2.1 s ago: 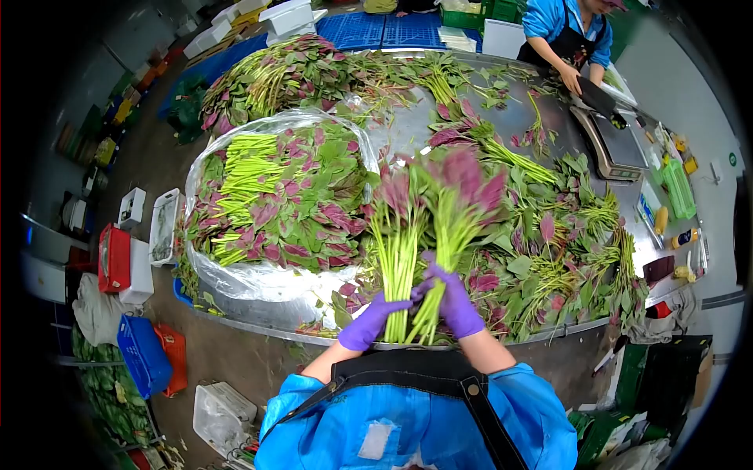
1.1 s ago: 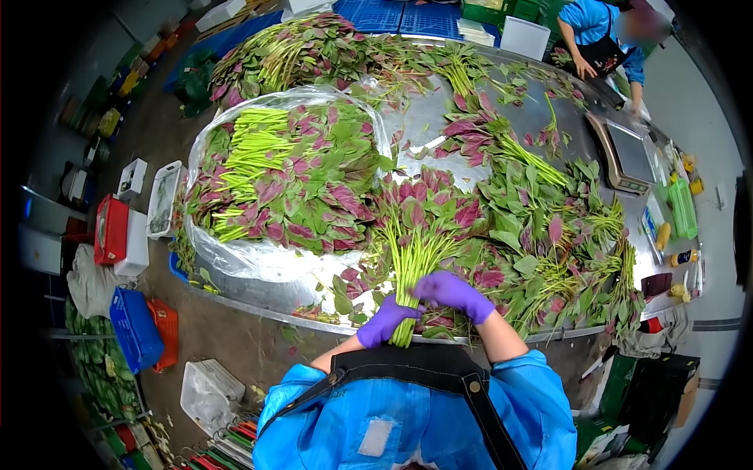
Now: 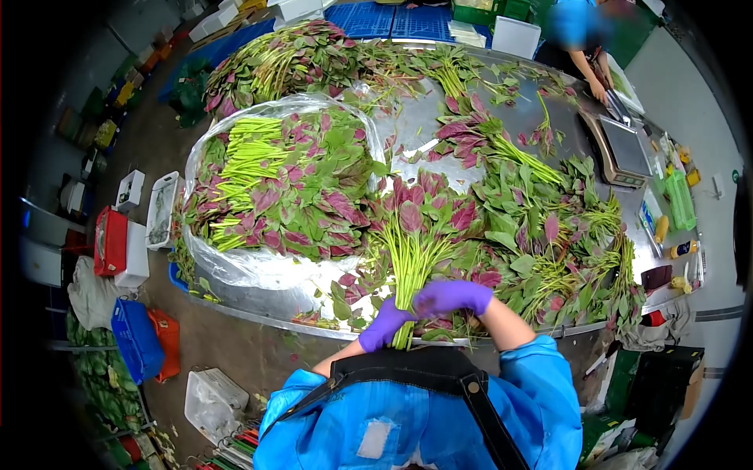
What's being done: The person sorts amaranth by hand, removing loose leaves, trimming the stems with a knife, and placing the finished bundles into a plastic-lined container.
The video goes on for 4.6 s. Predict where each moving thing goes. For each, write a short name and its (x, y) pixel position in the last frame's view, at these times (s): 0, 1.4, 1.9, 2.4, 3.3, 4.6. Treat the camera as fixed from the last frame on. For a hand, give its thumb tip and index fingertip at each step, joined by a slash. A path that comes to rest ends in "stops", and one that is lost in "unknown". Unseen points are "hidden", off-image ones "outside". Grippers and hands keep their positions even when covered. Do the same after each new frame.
red-green amaranth bunch: (412, 253) (406, 247) (440, 221) (509, 93) (494, 125) (494, 125)
left hand: (418, 313)/(417, 299) (410, 310)/(412, 296) (475, 283)/(475, 257) (524, 199)/(502, 168) (410, 262)/(416, 255) (249, 228)/(259, 217)
right hand: (419, 315)/(421, 313) (417, 305)/(422, 300) (478, 258)/(473, 224) (520, 108)/(517, 91) (430, 140)/(417, 117) (267, 168)/(271, 136)

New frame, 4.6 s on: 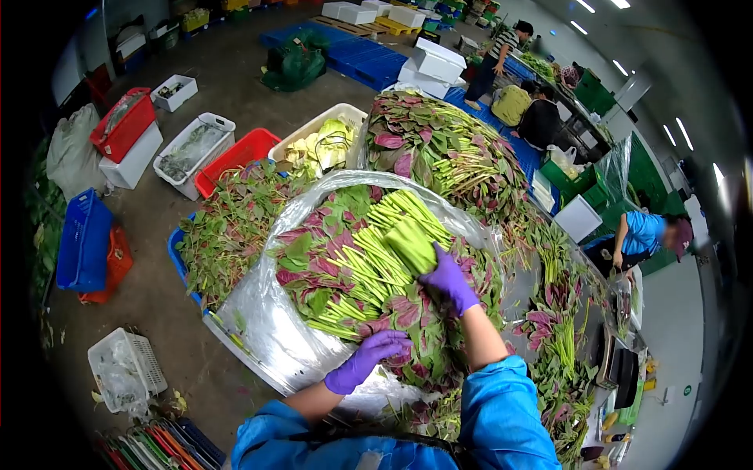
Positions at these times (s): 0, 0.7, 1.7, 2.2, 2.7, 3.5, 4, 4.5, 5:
large red-green amaranth bunch: (424, 268) (458, 271) (459, 361) (430, 407) (436, 413) (455, 439) (456, 432) (454, 420) (458, 430)
left hand: (396, 347)/(405, 337) (425, 287)/(428, 280) (442, 377)/(448, 335) (413, 395)/(422, 374) (426, 405)/(436, 385) (469, 442)/(474, 426) (467, 434)/(471, 415) (464, 420)/(465, 404) (469, 429)/(468, 417)
right hand: (418, 277)/(435, 242) (465, 287)/(468, 247) (447, 385)/(469, 337) (450, 342)/(459, 329) (513, 300)/(523, 284) (482, 406)/(494, 391) (473, 417)/(497, 398) (439, 447)/(459, 422) (486, 449)/(491, 439)

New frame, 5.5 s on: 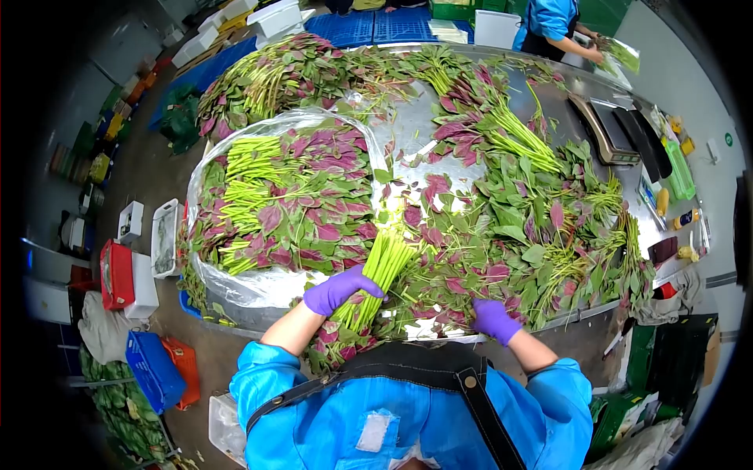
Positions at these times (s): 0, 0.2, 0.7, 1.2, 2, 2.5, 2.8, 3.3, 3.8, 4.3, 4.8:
large red-green amaranth bunch: (362, 301) (361, 301) (363, 298) (363, 302) (362, 314) (407, 287) (414, 288) (416, 284) (421, 294) (383, 323) (387, 333)
curved knife with pale wooden handle: (469, 311) (469, 311) (426, 289) (447, 281) (481, 268) stops
left hand: (380, 293)/(390, 282) (376, 296)/(388, 284) (378, 302)/(394, 279) (371, 320)/(390, 293) (382, 305)/(389, 277) (378, 276)/(392, 273) (394, 304)/(405, 302) (399, 319)/(409, 313) (405, 306)/(415, 301) (353, 346)/(389, 313) (370, 367)/(392, 327)
right hand: (471, 321)/(475, 307) (477, 319)/(476, 306) (427, 296)/(430, 276) (410, 280)/(417, 267) (380, 332)/(358, 299) (420, 264)/(410, 264) (435, 304)/(427, 292) (433, 317)/(431, 306) (438, 299)/(426, 290) (396, 372)/(386, 355) (402, 328)/(397, 312)

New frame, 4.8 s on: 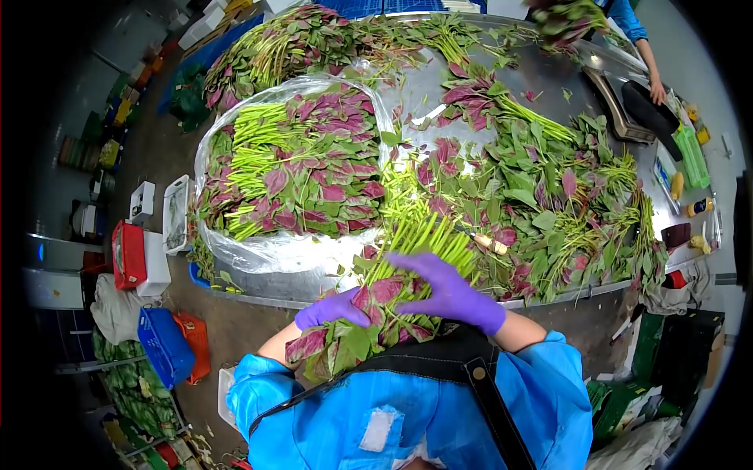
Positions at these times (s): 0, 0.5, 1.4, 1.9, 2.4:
large red-green amaranth bunch: (388, 294) (383, 299) (384, 303) (391, 304) (392, 313)
left hand: (368, 329)/(395, 288) (373, 336)/(393, 287) (375, 328)/(395, 289) (383, 331)/(406, 289) (391, 337)/(412, 317)
right hand: (403, 287)/(397, 269) (422, 267)/(423, 221) (404, 289)/(394, 258) (420, 275)/(415, 228) (450, 293)/(401, 270)

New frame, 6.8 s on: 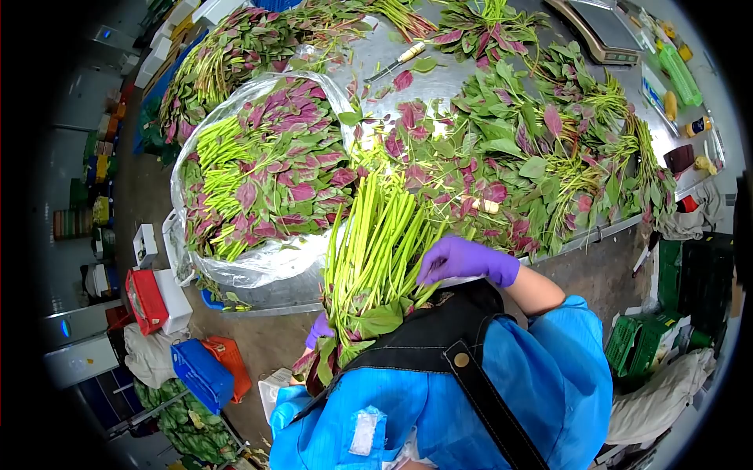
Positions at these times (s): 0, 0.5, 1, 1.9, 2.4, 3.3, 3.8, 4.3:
large red-green amaranth bunch: hidden hidden (396, 288) (395, 302) (394, 311) (405, 267) (420, 189) (428, 202)
right hand: (427, 283)/(420, 280) (440, 303)/(425, 287) (484, 200)/(466, 178) (501, 193)/(490, 171) (449, 244)/(441, 242) (483, 324)/(464, 301) (438, 256)/(431, 241) (457, 258)/(449, 248)

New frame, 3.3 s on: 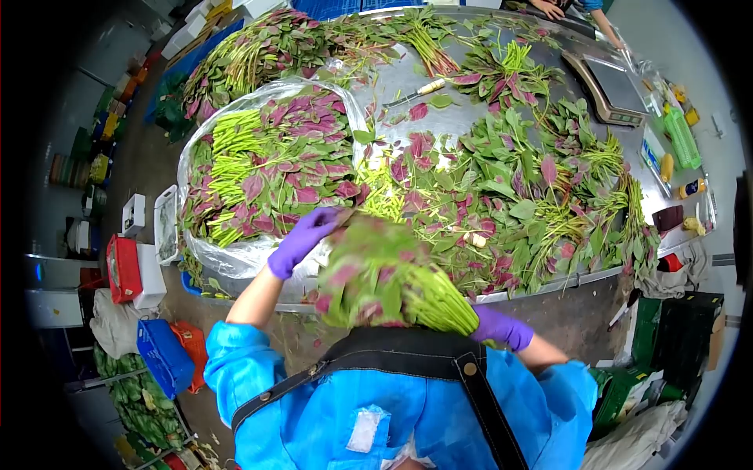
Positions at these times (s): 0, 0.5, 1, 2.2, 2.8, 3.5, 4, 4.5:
large red-green amaranth bunch: (391, 282) (417, 212) (423, 225) (411, 213) (383, 219) (411, 222) stops
left hand: (339, 225)/(342, 211) (419, 265)/(435, 259) (417, 277)/(433, 272) (397, 274)/(417, 267) (388, 279)/(397, 269) (416, 281)/(428, 272) (414, 281)/(431, 272) (406, 277)/(439, 269)
right hand: (457, 346)/(441, 323) (425, 274)/(420, 261) (442, 280)/(435, 271) (435, 286)/(432, 277) (525, 239)/(518, 226) (417, 291)/(428, 271) (440, 278)/(438, 278) (448, 215)/(457, 203)

